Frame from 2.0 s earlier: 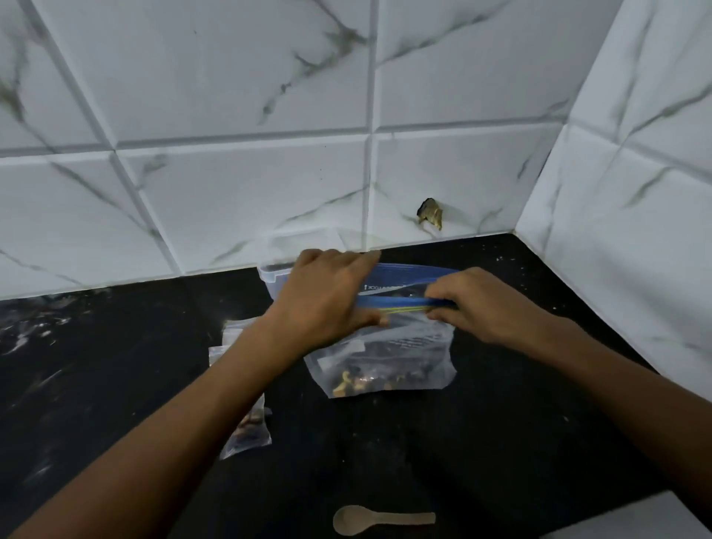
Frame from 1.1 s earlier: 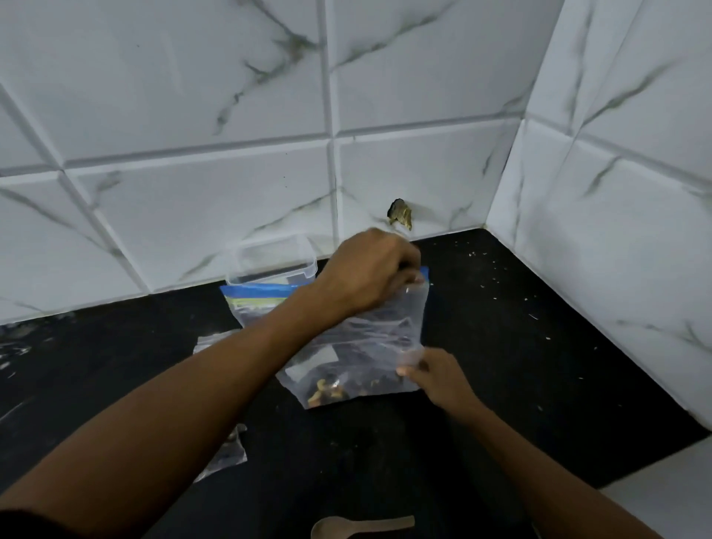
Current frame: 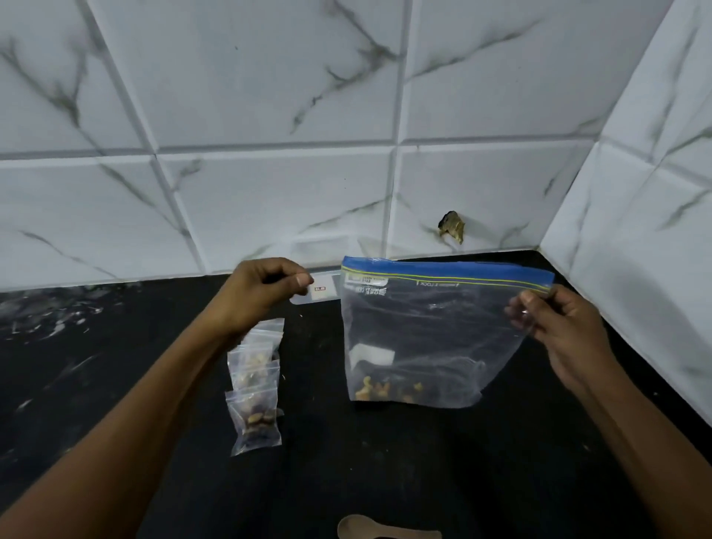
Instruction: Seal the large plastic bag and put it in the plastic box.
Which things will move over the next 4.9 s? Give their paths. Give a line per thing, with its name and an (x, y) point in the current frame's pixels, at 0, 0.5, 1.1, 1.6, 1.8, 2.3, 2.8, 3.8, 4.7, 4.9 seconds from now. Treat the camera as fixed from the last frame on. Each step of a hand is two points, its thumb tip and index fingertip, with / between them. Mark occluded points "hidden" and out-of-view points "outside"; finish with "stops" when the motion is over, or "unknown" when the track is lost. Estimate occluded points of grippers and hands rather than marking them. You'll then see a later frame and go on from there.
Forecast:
large zip bag with blue seal: (428, 331) (425, 332) (401, 356) (404, 365) (403, 378) (429, 355) (473, 355) (456, 359) stops
clear plastic box: (319, 267) (319, 267) (319, 267) (319, 267) (319, 267) (319, 267) (319, 267) (319, 267) (336, 314) (335, 314)
left hand: (308, 280)/(311, 284) (339, 277)/(344, 285) (322, 308)/(321, 312) (331, 324)/(334, 311) (336, 360)/(337, 342) (352, 313)/(359, 312) (401, 310)/(402, 310) (267, 240)/(278, 265) (275, 293)/(294, 313) (278, 295)/(301, 309)
right hand: (521, 290)/(514, 294) (509, 286)/(501, 291) (481, 319)/(479, 320) (467, 348)/(460, 327) (467, 373)/(463, 354) (492, 341)/(487, 339) (532, 366)/(533, 376) (358, 218)/(366, 238) (361, 263)/(375, 297) (363, 265)/(383, 285)

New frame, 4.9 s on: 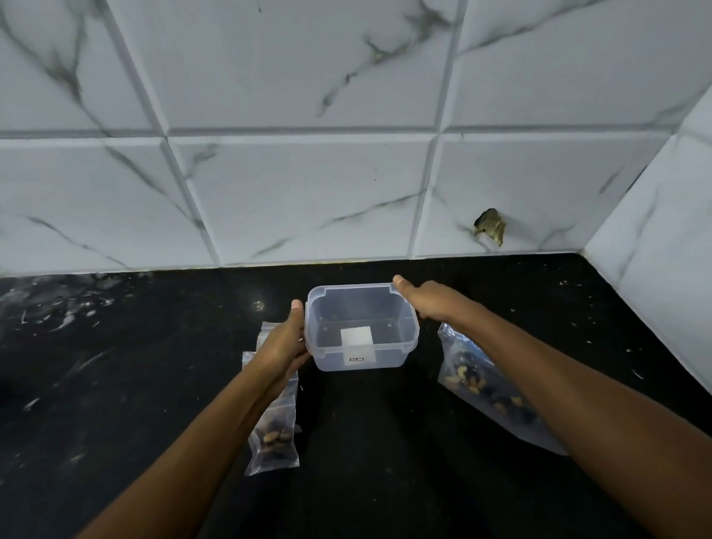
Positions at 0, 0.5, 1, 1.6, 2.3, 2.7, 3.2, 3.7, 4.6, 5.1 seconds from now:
large zip bag with blue seal: (492, 387) (492, 387) (529, 391) (500, 305) (360, 303) (357, 308) (360, 303) (358, 306) (358, 303) (357, 298)
left hand: (299, 304)/(324, 318) (440, 321)/(433, 279) (461, 343)/(461, 322) (399, 244)/(395, 246) (290, 278)/(287, 281) (312, 307)/(294, 275) (310, 292)/(307, 267) (317, 280)/(318, 291) (330, 316)/(332, 292) (333, 309)/(333, 295)
right hand: (395, 273)/(414, 293) (582, 369)/(586, 330) (598, 419)/(589, 406) (592, 278)/(580, 262) (417, 280)/(411, 270) (390, 295)/(389, 288) (405, 276)/(428, 243) (410, 283)/(408, 295) (388, 319)/(385, 288) (390, 309)/(386, 294)

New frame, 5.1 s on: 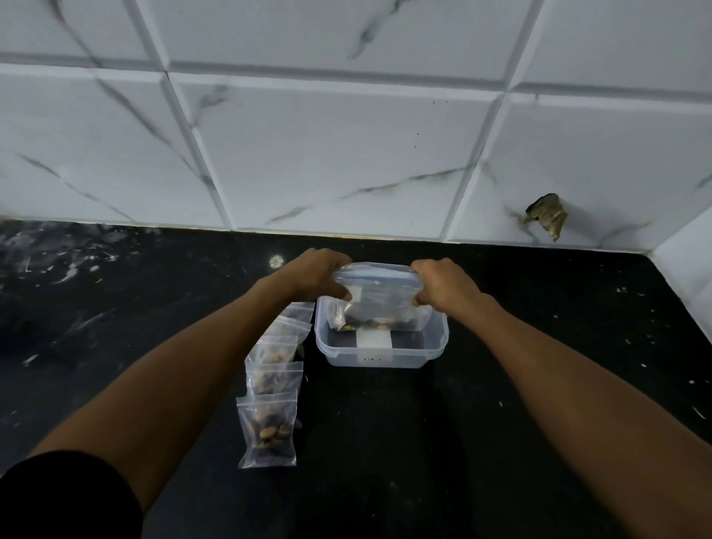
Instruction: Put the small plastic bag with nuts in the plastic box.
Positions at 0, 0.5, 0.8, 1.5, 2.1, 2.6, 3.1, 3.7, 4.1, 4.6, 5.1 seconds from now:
large zip bag with blue seal: (378, 298) (364, 321) stops
small bag of nuts: (268, 430) (268, 430) (268, 430) (271, 441) (412, 298) (401, 332) (408, 340) stops
small bag of nuts: (274, 379) (274, 379) (274, 379) (274, 379) (274, 379) (274, 379) (274, 379) (266, 415) (385, 296) (400, 331) (401, 331)
left hand: (349, 295)/(350, 279) (322, 277)/(303, 262) (229, 323)/(224, 311) (239, 441)/(274, 450) (400, 262)/(425, 304) (410, 267)/(411, 310) (219, 326)/(266, 351) (233, 408)/(276, 415) (361, 260)/(399, 310) (403, 276)/(400, 327) (243, 285)/(291, 305)
right hand: (414, 301)/(411, 284) (428, 270)/(444, 263) (386, 336)/(379, 343) (268, 447)/(266, 435) (427, 292)/(414, 293) (408, 316)/(412, 311) (317, 375)/(316, 383) (273, 422)/(263, 412) (386, 285)/(371, 291) (398, 320)/(392, 322) (350, 332)/(344, 337)

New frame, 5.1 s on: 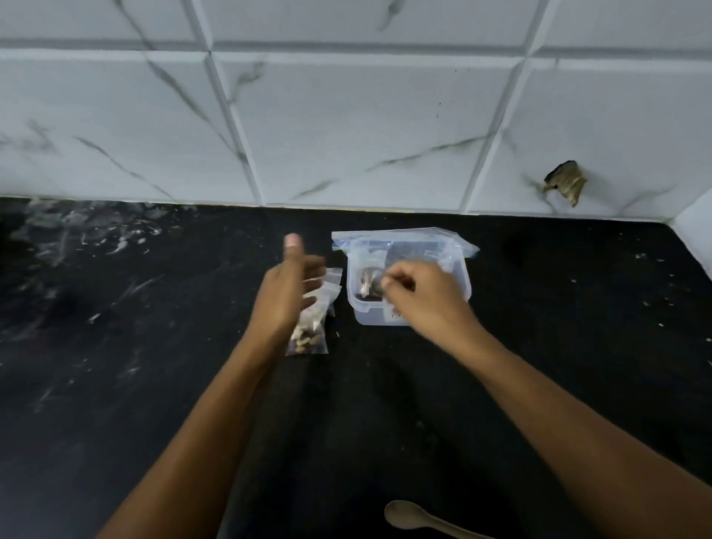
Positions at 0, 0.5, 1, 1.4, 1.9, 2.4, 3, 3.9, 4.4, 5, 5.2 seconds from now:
small bag of nuts: (308, 331) (300, 323) (311, 321) (416, 249) (413, 289) (419, 280) stops
small bag of nuts: (323, 295) (323, 295) (323, 295) (323, 295) (323, 295) (323, 295) (306, 314) (397, 280) stops
small bag of nuts: (330, 276) (330, 276) (330, 276) (330, 276) (330, 276) (330, 276) (330, 276) (330, 276) (330, 276) (330, 276) (312, 285)
left hand: (289, 236)/(327, 261) (272, 309)/(313, 319) (277, 302)/(323, 308) (398, 208)/(429, 257) (422, 232)/(412, 282) (265, 251)/(303, 280) (276, 294)/(322, 308) (399, 220)/(412, 283) (396, 215)/(393, 250) (246, 243)/(296, 279) (264, 249)/(307, 287)
right hand: (382, 279)/(377, 285) (314, 327)/(311, 320) (299, 308)/(301, 309) (420, 229)/(407, 239) (401, 274)/(400, 289) (331, 317)/(319, 317) (304, 315)/(302, 310) (385, 234)/(379, 275) (400, 228)/(398, 259) (294, 276)/(301, 287) (306, 275)/(336, 271)

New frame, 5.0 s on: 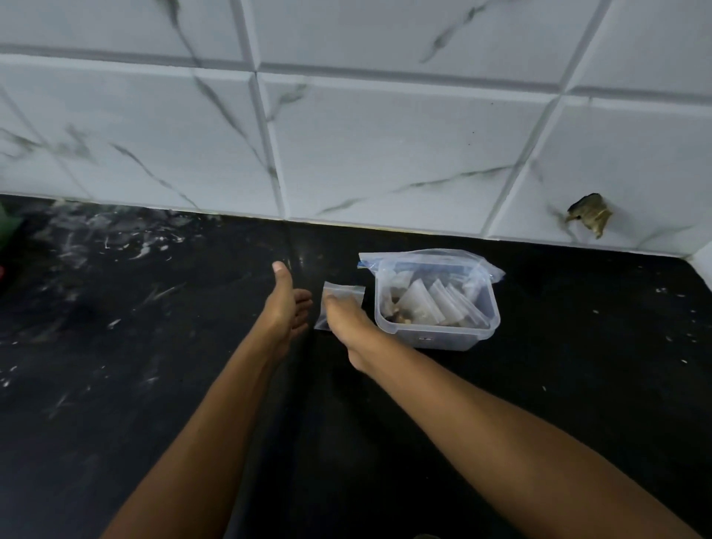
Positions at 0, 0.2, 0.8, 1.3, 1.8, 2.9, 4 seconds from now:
clear plastic box: (436, 307) (436, 307) (436, 307) (436, 307) (436, 307) (436, 307) (420, 245)
small bag of nuts: (340, 302) (338, 303) (336, 280) (427, 275) (404, 301) (400, 239) (400, 239)
left hand: (279, 258)/(322, 296) (294, 265)/(334, 304) (305, 241)/(354, 262) (410, 225)/(451, 288) (414, 235)/(414, 300) (356, 292)/(393, 305) (358, 219)/(388, 233)
right hand: (323, 294)/(325, 304) (333, 293)/(360, 289) (311, 255)/(312, 273) (429, 234)/(415, 265) (406, 248)/(392, 303) (505, 326)/(502, 320) (472, 233)/(464, 241)

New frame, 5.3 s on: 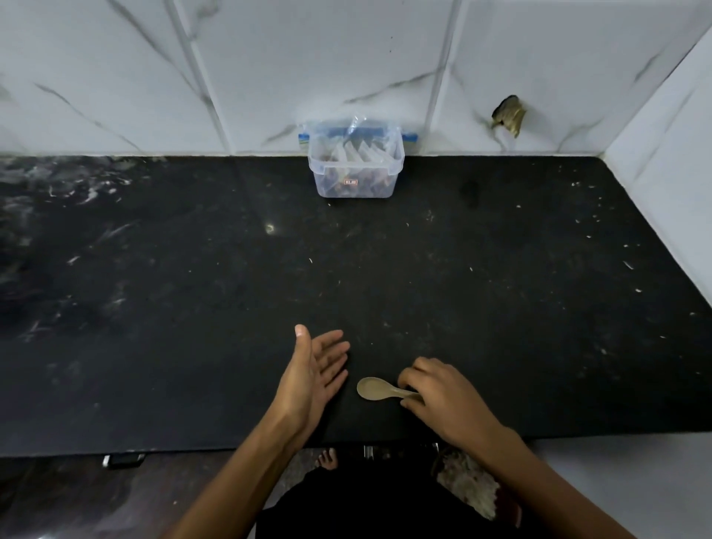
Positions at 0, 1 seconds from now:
wooden spoon: (396, 391) (361, 202)
left hand: (304, 322)/(345, 331) (285, 177)/(320, 191)
right hand: (397, 396)/(394, 381) (366, 206)/(364, 202)

